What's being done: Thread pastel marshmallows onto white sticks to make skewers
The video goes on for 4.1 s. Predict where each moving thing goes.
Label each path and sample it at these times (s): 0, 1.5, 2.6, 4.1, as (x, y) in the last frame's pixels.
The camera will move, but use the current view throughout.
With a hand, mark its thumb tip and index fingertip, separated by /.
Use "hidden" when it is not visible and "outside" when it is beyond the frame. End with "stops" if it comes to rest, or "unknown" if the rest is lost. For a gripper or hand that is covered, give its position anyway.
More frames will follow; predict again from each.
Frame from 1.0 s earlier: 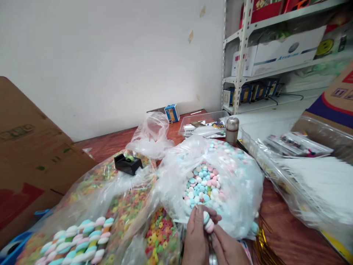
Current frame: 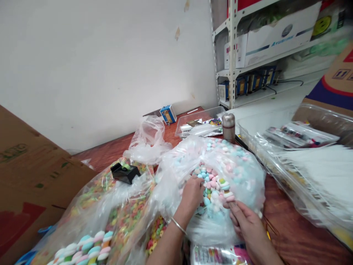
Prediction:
pastel marshmallow skewer on a white stick: (226, 189) (223, 192) (222, 191) (220, 199)
left hand: (203, 187)/(207, 186) (208, 184)/(212, 179) (201, 183)/(205, 176) (217, 222)/(211, 211)
right hand: (230, 201)/(225, 207) (228, 202)/(222, 211) (227, 202)/(220, 209) (216, 220)/(217, 214)

